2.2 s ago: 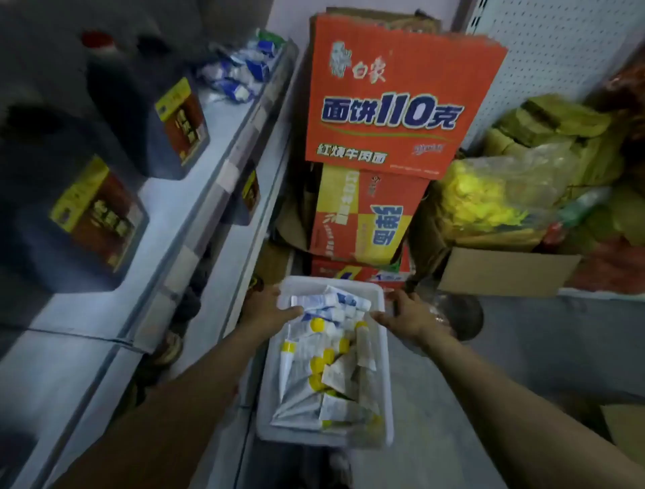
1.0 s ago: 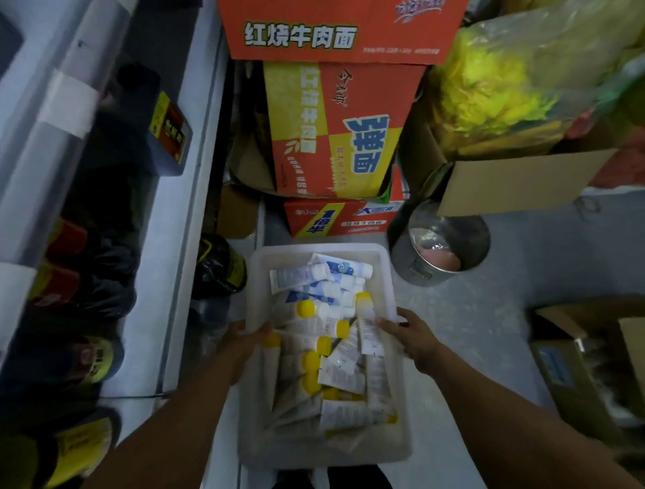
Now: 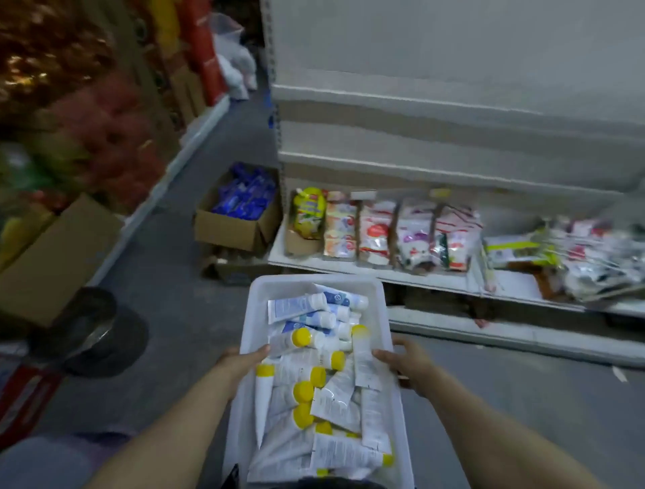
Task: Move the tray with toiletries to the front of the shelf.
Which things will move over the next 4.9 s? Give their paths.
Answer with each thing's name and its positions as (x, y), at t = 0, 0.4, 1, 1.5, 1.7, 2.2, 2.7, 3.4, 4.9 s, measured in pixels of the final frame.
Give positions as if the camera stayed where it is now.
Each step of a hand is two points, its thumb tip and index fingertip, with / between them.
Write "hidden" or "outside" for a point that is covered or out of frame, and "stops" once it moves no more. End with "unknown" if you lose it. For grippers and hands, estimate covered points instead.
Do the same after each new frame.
white plastic tray: (317, 388) (535, 393) outside outside outside outside outside outside outside
left hand: (274, 347)/(259, 356) (497, 324)/(472, 328) outside outside outside outside outside outside outside
right hand: (368, 352)/(384, 346) (613, 400)/(626, 409) outside outside outside outside outside outside outside

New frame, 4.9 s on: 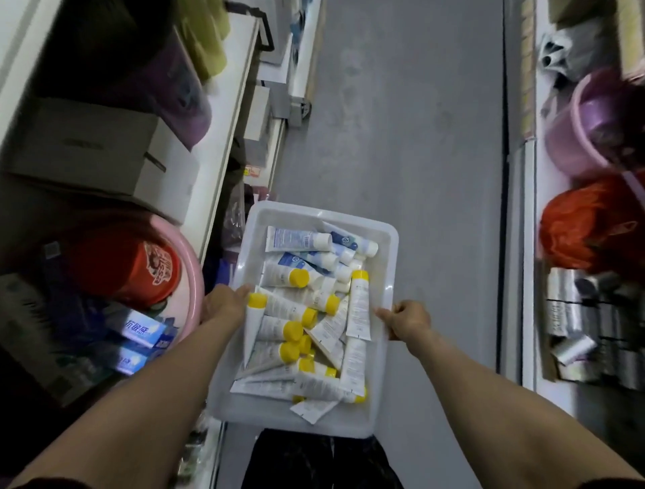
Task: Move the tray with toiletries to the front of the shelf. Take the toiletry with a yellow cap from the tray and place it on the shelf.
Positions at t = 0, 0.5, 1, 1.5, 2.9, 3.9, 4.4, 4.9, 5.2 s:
white tube with yellow cap: (278, 329) (278, 329) (278, 329) (274, 330) outside hidden hidden hidden hidden
white tube with yellow cap: (314, 299) (314, 299) (314, 299) (313, 302) outside hidden hidden hidden hidden
left hand: (247, 286)/(232, 302) (248, 284)/(227, 295) (263, 302)/(257, 324) (282, 314)/(290, 344) outside unknown
right hand: (375, 312)/(390, 319) (371, 306)/(385, 316) (320, 285)/(334, 295) (309, 300)/(330, 311) outside unknown

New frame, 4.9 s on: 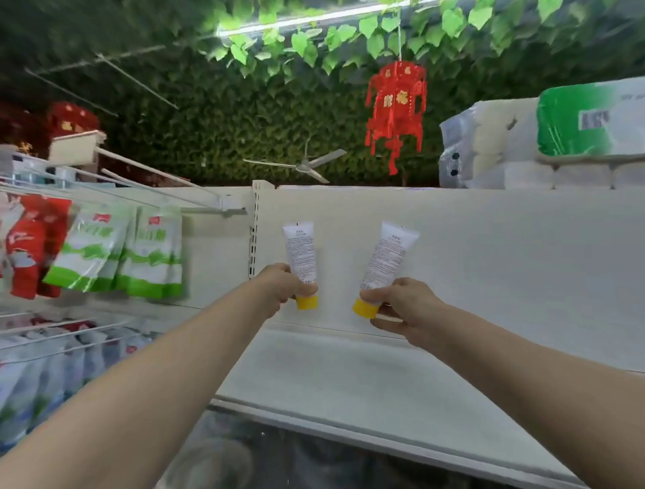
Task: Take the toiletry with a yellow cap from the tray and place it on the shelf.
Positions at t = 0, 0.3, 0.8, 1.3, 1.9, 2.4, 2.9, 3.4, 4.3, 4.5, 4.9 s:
white tube with yellow cap: (301, 265) (274, 277) (271, 293) (270, 296) (271, 296) (272, 298) (265, 297) stops
white tube with yellow cap: (384, 269) (330, 278) (307, 300) stops
left hand: (316, 288)/(307, 281) (280, 302)/(265, 294) (276, 313)/(265, 304) (275, 321)/(265, 309) (274, 321)/(264, 310) (274, 320)/(264, 311) (260, 281)/(245, 283) (521, 353)/(446, 324) unknown
right hand: (359, 297)/(371, 289) (307, 300)/(329, 295) (290, 323)/(310, 317) (292, 322)/(308, 317) (291, 322)/(310, 317) (293, 322)/(308, 319) (301, 317)/(330, 307) outside unknown

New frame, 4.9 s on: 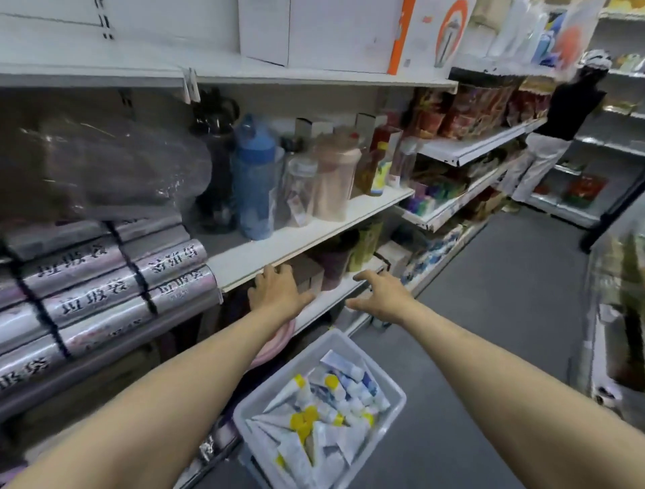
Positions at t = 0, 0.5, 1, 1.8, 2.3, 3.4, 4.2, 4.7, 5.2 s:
white tube with yellow cap: hidden (284, 416) (284, 416) (278, 410) (267, 392) outside hidden hidden hidden
white tube with yellow cap: hidden (306, 398) (306, 398) (309, 399) (305, 375) (72, 399) hidden hidden hidden
left hand: (316, 292)/(290, 272) (304, 345)/(273, 354) (295, 401)/(280, 421) (291, 394)/(290, 415) (286, 387)/(282, 399) outside unknown
right hand: (344, 302)/(356, 278) (329, 337)/(328, 324) (310, 391)/(321, 398) (304, 402)/(313, 408) (303, 387)/(307, 392) (119, 476)/(107, 423) unknown

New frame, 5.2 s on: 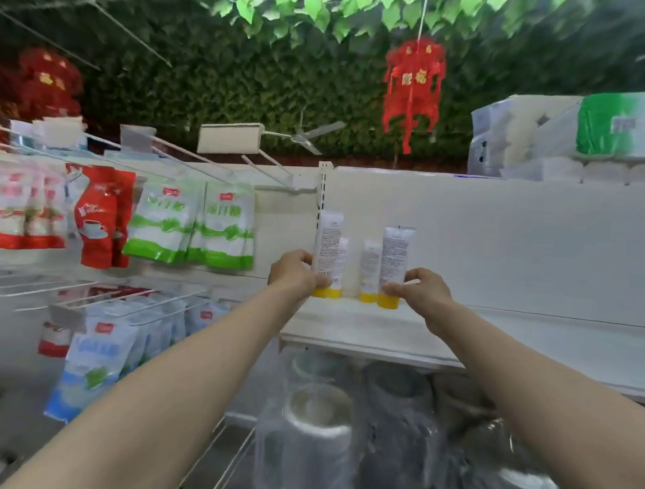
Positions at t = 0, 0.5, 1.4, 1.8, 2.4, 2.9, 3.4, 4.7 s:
white tube with yellow cap: (326, 253) (334, 262) (332, 270) (330, 270) (329, 269) (329, 269) (327, 268) (427, 315)
white tube with yellow cap: (393, 266) (367, 271) (366, 274) (363, 273) (360, 273) (359, 273) (357, 271) (462, 318)
left hand: (332, 281)/(318, 266) (343, 285)/(332, 275) (340, 292)/(328, 279) (340, 291)/(329, 280) (338, 290)/(326, 277) (339, 291)/(326, 279) (337, 292)/(327, 281) outside
right hand: (381, 286)/(396, 282) (365, 292)/(380, 286) (360, 291)/(375, 288) (356, 291)/(368, 293) (357, 292)/(362, 294) (356, 291)/(366, 297) (350, 290)/(365, 297) outside

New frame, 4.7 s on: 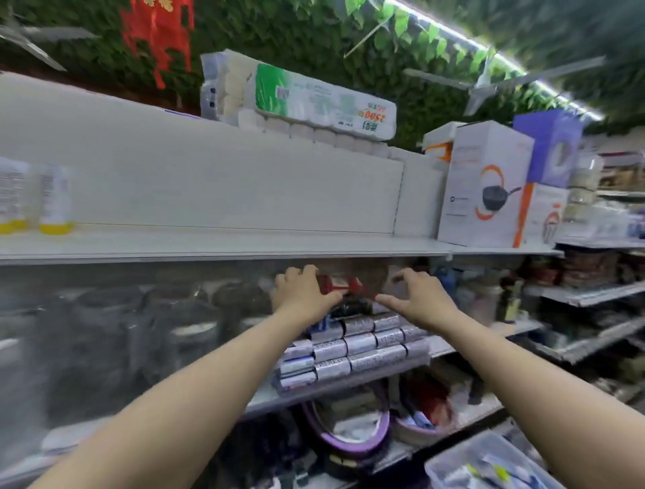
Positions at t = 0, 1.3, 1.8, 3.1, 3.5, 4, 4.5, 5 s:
white tube with yellow cap: hidden outside outside outside (487, 481) (456, 456) (351, 419) (146, 282)
white tube with yellow cap: hidden (493, 465) (493, 465) (492, 464) (497, 459) (460, 428) (371, 379) (214, 254)
left hand: (343, 291)/(316, 273) (504, 395)/(481, 386) (493, 462)/(473, 473) outside (485, 475)/(481, 483) (460, 455)/(453, 459) (367, 429)/(338, 417) (169, 300)/(133, 296)
right hand: (374, 296)/(391, 281) (523, 397)/(524, 394) (512, 443)/(514, 446) (493, 466)/(502, 471) (502, 466)/(506, 467) (473, 444)/(467, 442) (383, 408)/(372, 403) (216, 290)/(195, 281)

